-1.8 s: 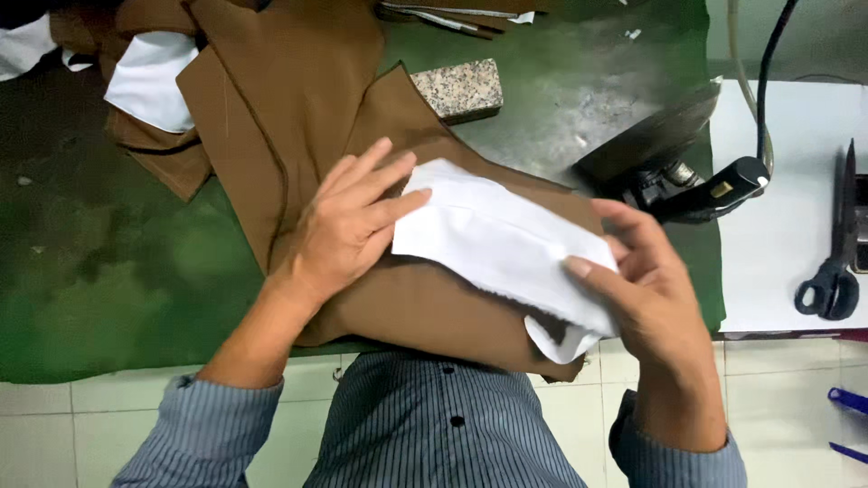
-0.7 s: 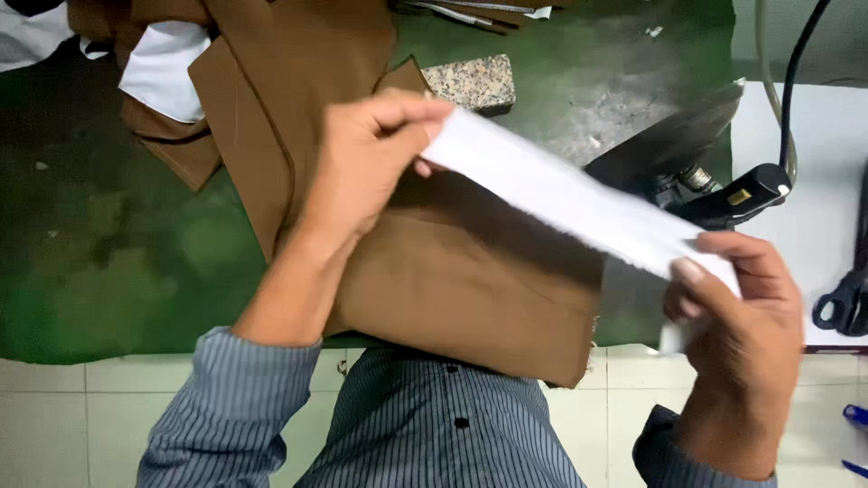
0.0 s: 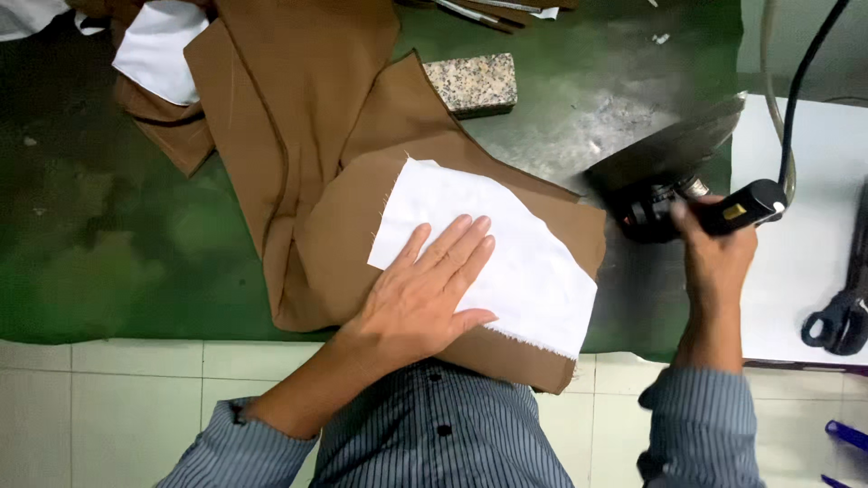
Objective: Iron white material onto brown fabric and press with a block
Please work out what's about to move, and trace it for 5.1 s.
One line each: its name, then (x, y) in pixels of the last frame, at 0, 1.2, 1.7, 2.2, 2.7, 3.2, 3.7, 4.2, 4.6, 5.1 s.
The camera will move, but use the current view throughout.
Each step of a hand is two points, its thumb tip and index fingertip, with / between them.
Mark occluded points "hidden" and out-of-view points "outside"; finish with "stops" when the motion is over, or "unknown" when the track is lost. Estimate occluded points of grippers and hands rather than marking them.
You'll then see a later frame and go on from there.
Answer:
white fabric piece: (491, 255) (322, 286) stops
black steam iron: (678, 176) (440, 240) (441, 265) (464, 266) (432, 253) (414, 260) (522, 328) (580, 354) (545, 344) (416, 308)
large brown fabric panel: (366, 190) (366, 190) (354, 200) (342, 185) (347, 201) stops
left hand: (493, 316)/(491, 239) (307, 208)/(338, 208) (293, 197)/(290, 191) (390, 259)/(370, 203) (344, 237)/(325, 195) (463, 373)/(457, 338) (561, 383)/(579, 352) (562, 380)/(574, 370) (391, 320)/(345, 273) (315, 322)/(288, 280)
right hand: (680, 208)/(703, 204) (379, 184)/(466, 195) (406, 221)/(483, 228) (424, 231)/(508, 224) (377, 216)/(464, 217) (342, 243)/(417, 203) (454, 331)/(525, 267) (558, 378)/(587, 305) (531, 365)/(597, 306) (386, 330)/(443, 282)

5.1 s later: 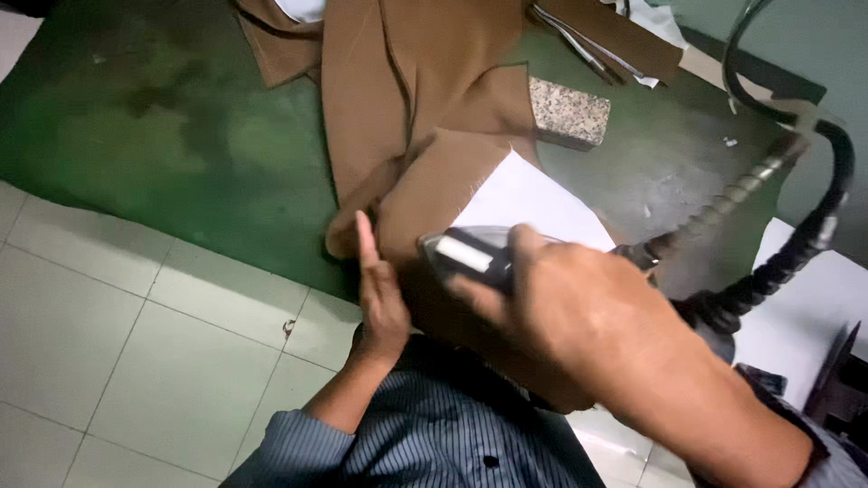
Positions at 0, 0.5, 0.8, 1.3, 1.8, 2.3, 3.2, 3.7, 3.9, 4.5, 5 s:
black steam iron: (502, 285) (537, 256) (603, 225) (568, 198) (541, 218) (574, 276) (585, 329) (584, 342) (590, 356) (561, 315) (571, 241)
left hand: (374, 268)/(352, 219) (421, 264)/(387, 185) (456, 260)/(412, 184) (460, 262)/(416, 186) (462, 272)/(417, 202) (566, 401)/(586, 381) (533, 409)/(571, 409) (541, 429)/(564, 418) (502, 475)/(525, 457) (440, 264)/(408, 200) (444, 261)/(404, 195)
right hand: (462, 296)/(523, 272) (485, 229)/(564, 236) (563, 136)/(643, 174) (510, 130)/(621, 146) (454, 168)/(560, 169) (507, 240)/(559, 213) (537, 321)/(610, 300) (544, 376)/(610, 342) (555, 415)/(619, 371) (526, 289)/(607, 293) (520, 160)/(594, 181)

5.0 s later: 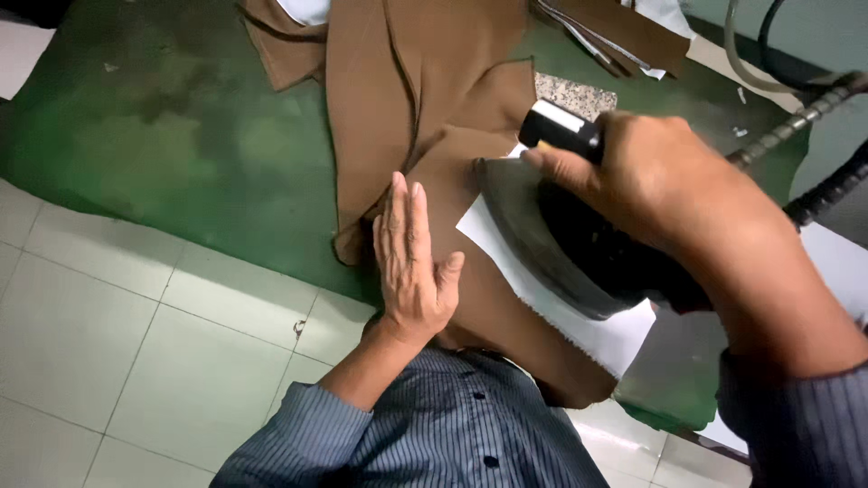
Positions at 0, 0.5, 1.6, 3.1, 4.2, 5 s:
black steam iron: (583, 233) (611, 188) (584, 256) (626, 330) (558, 216) (632, 283)
left hand: (456, 256)/(416, 191) (459, 255)/(424, 192) (542, 365)/(551, 338) (463, 176)/(474, 174) (490, 128)/(461, 124) (550, 132)/(594, 89)
right hand: (531, 154)/(606, 173) (570, 81)/(606, 43) (504, 214)/(579, 206) (578, 337)/(644, 319) (481, 174)/(545, 195) (610, 255)/(660, 306)

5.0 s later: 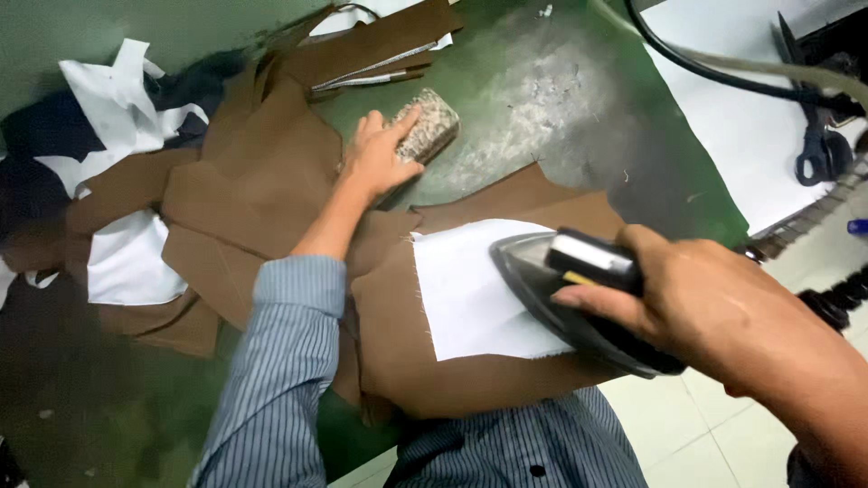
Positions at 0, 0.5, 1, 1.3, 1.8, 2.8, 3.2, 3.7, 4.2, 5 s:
black steam iron: (597, 298) (671, 286) (705, 286) (744, 281) (680, 184) (630, 130) stops
speckled granite block: (418, 136) (496, 304) (514, 291) (572, 283) (639, 263) (641, 271) (575, 273) (529, 246) (475, 283) (600, 271)
left hand: (422, 168)/(418, 108) (467, 345)/(487, 283) (494, 329)/(519, 274) (549, 319)/(578, 268) (603, 304)/(639, 257) (648, 323)/(636, 208) (453, 328)/(440, 242) (432, 332)/(419, 238) (392, 312)/(378, 234) (485, 311)/(466, 245)
right hand: (561, 292)/(632, 280) (625, 249)/(702, 248) (661, 251)/(720, 247) (715, 267)/(740, 255) (676, 192)/(681, 168) (655, 236)/(674, 172) (528, 337)/(522, 222) (478, 282)/(519, 192) (452, 352)/(417, 250) (535, 311)/(573, 213)

